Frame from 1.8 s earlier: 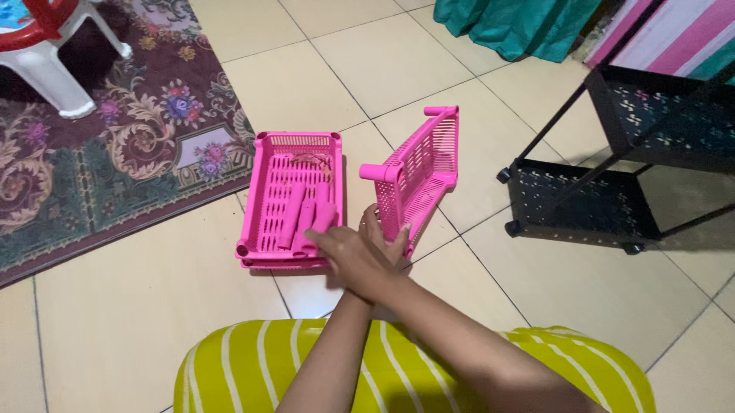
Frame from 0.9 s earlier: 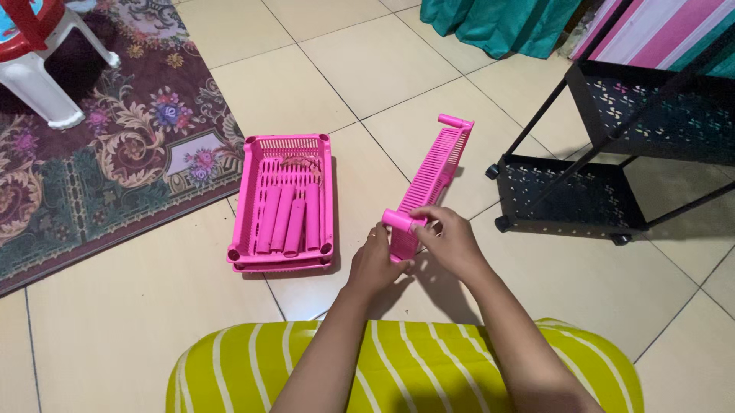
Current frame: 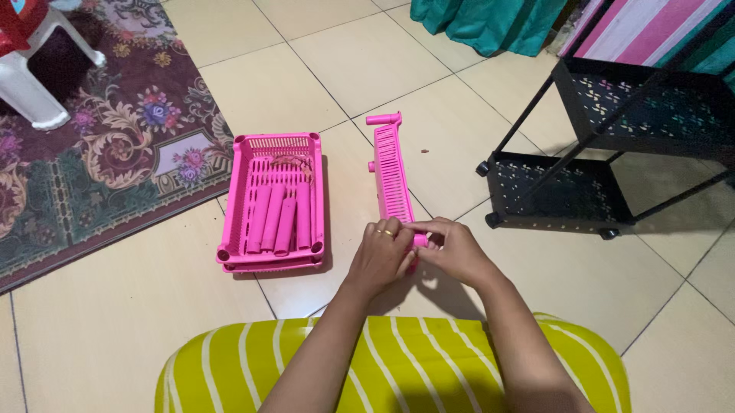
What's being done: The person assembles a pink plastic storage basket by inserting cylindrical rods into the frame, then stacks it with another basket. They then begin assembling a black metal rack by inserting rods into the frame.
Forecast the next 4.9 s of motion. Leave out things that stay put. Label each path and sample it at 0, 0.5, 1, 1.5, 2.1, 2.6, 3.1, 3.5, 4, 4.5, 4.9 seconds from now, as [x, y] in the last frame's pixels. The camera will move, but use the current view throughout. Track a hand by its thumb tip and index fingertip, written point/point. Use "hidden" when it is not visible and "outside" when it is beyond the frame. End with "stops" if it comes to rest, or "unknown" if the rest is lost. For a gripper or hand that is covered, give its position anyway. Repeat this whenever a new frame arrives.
pink slotted plastic basket with legs: [393, 184] [399, 182] [397, 187] [366, 197] [431, 193] [401, 195] [376, 192] [386, 183] [398, 187] [401, 192] [401, 184]
left hand: [413, 253]/[408, 236] [411, 255]/[410, 240] [395, 224]/[375, 206] [371, 217]/[348, 201] [376, 238]/[381, 201] [370, 207]/[393, 208] [391, 219]/[394, 213] [387, 214]/[391, 224] [400, 226]/[396, 226] [388, 212]/[391, 218] [389, 202]/[391, 220]
right hand: [419, 251]/[407, 226] [419, 251]/[408, 228] [419, 254]/[420, 215] [425, 271]/[408, 234] [452, 209]/[441, 206] [416, 221]/[405, 226] [449, 226]/[438, 253] [401, 245]/[397, 260] [402, 245]/[403, 266] [395, 247]/[402, 253] [394, 239]/[399, 209]

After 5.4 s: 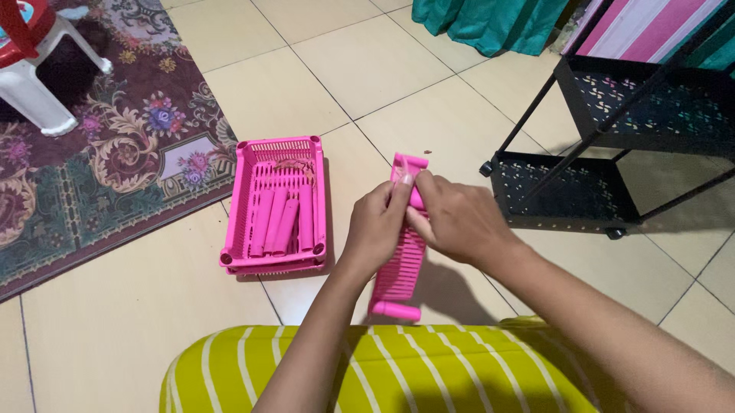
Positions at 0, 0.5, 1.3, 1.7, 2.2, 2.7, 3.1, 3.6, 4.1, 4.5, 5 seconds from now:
pink slotted plastic basket with legs: [402, 239] [407, 258] [399, 178] [390, 178] [395, 178] [397, 186] [408, 198] [411, 200] [415, 199] [416, 199] [402, 185]
left hand: [405, 181]/[409, 208] [414, 173]/[411, 207] [402, 228]/[403, 225] [396, 232]/[394, 229] [390, 224]/[393, 226] [391, 219]/[388, 234] [384, 213]/[391, 227] [383, 207]/[387, 226] [390, 209]/[387, 229] [384, 208]/[386, 228] [388, 213]/[388, 230]
right hand: [405, 209]/[423, 186] [413, 200]/[431, 191] [413, 233]/[420, 222] [408, 240]/[408, 225] [404, 249]/[415, 220] [420, 215]/[424, 257] [417, 217]/[421, 243] [398, 246]/[420, 231] [396, 254]/[424, 229] [400, 252]/[422, 234] [406, 229]/[403, 254]

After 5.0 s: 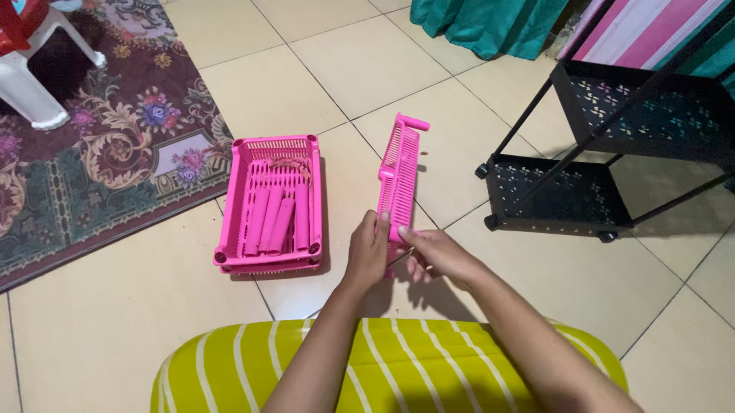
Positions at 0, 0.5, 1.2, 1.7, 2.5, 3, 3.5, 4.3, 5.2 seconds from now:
pink slotted plastic basket with legs: [400, 186] [398, 181] [398, 179] [398, 178] [396, 178] [395, 180] [416, 167] [437, 178] [382, 178]
left hand: [385, 214]/[385, 230] [402, 232]/[399, 226] [401, 231]/[401, 225] [401, 231]/[401, 227] [395, 229]/[394, 223] [394, 231]/[396, 224] [400, 237]/[405, 224] [386, 264]/[394, 250] [396, 214]/[405, 203]
right hand: [403, 230]/[399, 255] [417, 222]/[410, 247] [416, 221]/[409, 247] [417, 221]/[410, 248] [404, 242]/[402, 219] [401, 244]/[403, 223] [429, 213]/[454, 190] [415, 235]/[432, 219] [438, 236]/[431, 233]

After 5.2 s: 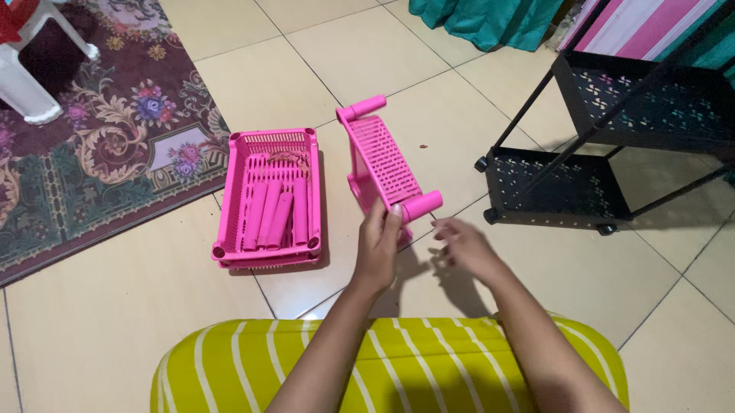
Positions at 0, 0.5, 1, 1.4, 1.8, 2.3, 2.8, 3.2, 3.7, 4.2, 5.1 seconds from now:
pink slotted plastic basket with legs: [382, 172] [403, 169] [410, 169] [406, 169] [388, 171] [403, 208] [398, 211] [411, 213] [432, 222] [418, 189] [405, 205]
left hand: [397, 208]/[407, 196] [401, 220]/[410, 213] [398, 218]/[406, 222] [393, 214]/[403, 223] [402, 220]/[396, 209] [381, 272]/[383, 265] [393, 285]/[394, 268] [361, 238]/[364, 236] [356, 239]/[343, 225] [348, 224]/[350, 233] [346, 206]/[362, 200]
right hand: [439, 230]/[432, 227] [416, 216]/[402, 229] [426, 215]/[404, 228] [422, 213]/[402, 227] [467, 193]/[468, 202] [450, 240]/[469, 216] [449, 251]/[465, 223] [394, 280]/[402, 266] [434, 273]/[434, 255] [479, 214]/[471, 210] [452, 227]/[445, 230]

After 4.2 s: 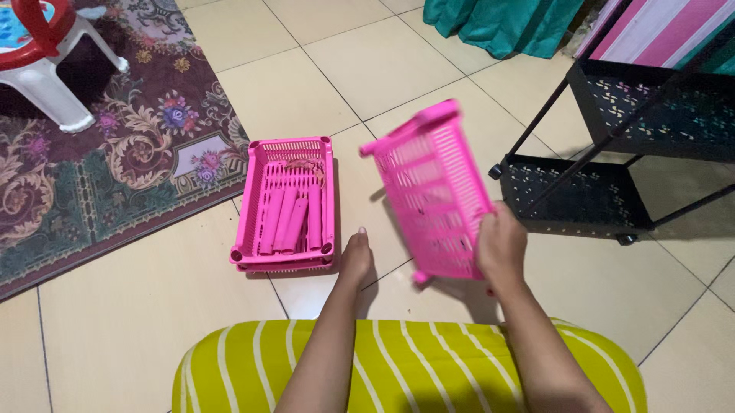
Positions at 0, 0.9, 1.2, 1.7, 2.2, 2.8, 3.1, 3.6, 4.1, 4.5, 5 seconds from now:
pink slotted plastic basket with legs: [432, 195] [419, 211] [419, 210] [465, 162] [449, 139] [444, 186] [441, 190] [431, 181] [438, 174] stops
left hand: [362, 229]/[363, 238] [360, 211]/[376, 205] [360, 211]/[375, 206] [372, 211]/[383, 202] [361, 206]/[385, 203] [322, 199]/[358, 198] [360, 217]/[363, 208] [343, 217]/[345, 204] [316, 225]/[345, 193] [319, 220]/[341, 197] [317, 220]/[339, 195]
right hand: [494, 221]/[485, 218] [466, 234]/[459, 237] [472, 236]/[466, 236] [497, 196]/[493, 185] [461, 216]/[487, 214] [459, 240]/[461, 234] [455, 239]/[456, 233] [529, 199]/[544, 191] [559, 192]/[531, 178] stops

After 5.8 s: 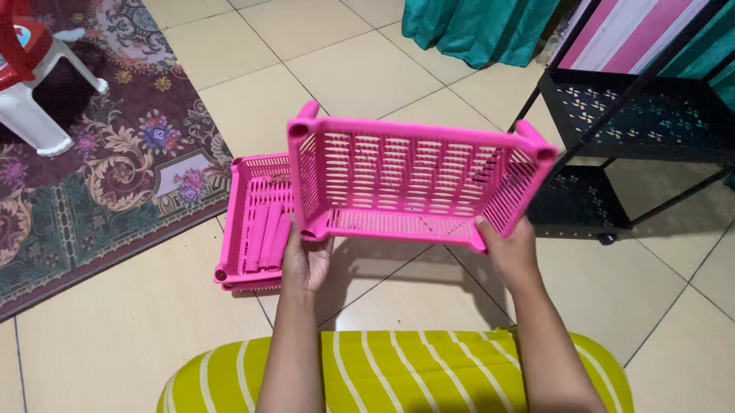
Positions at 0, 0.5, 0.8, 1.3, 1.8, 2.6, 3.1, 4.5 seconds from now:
pink slotted plastic basket with legs: [413, 181] [401, 217] [398, 258] [393, 276] [394, 274] [399, 260] [421, 176] [382, 208]
left hand: [292, 216]/[309, 207] [287, 221]/[297, 210] [284, 221]/[291, 202] [286, 223]/[292, 200] [286, 223]/[293, 199] [275, 227]/[295, 203] [284, 215]/[315, 197] [276, 218]/[241, 216]
right hand: [479, 221]/[486, 210] [443, 240]/[449, 217] [458, 221]/[463, 188] [453, 228]/[480, 181] [455, 228]/[479, 183] [457, 227]/[472, 193] [465, 232]/[447, 242] [356, 273]/[358, 281]

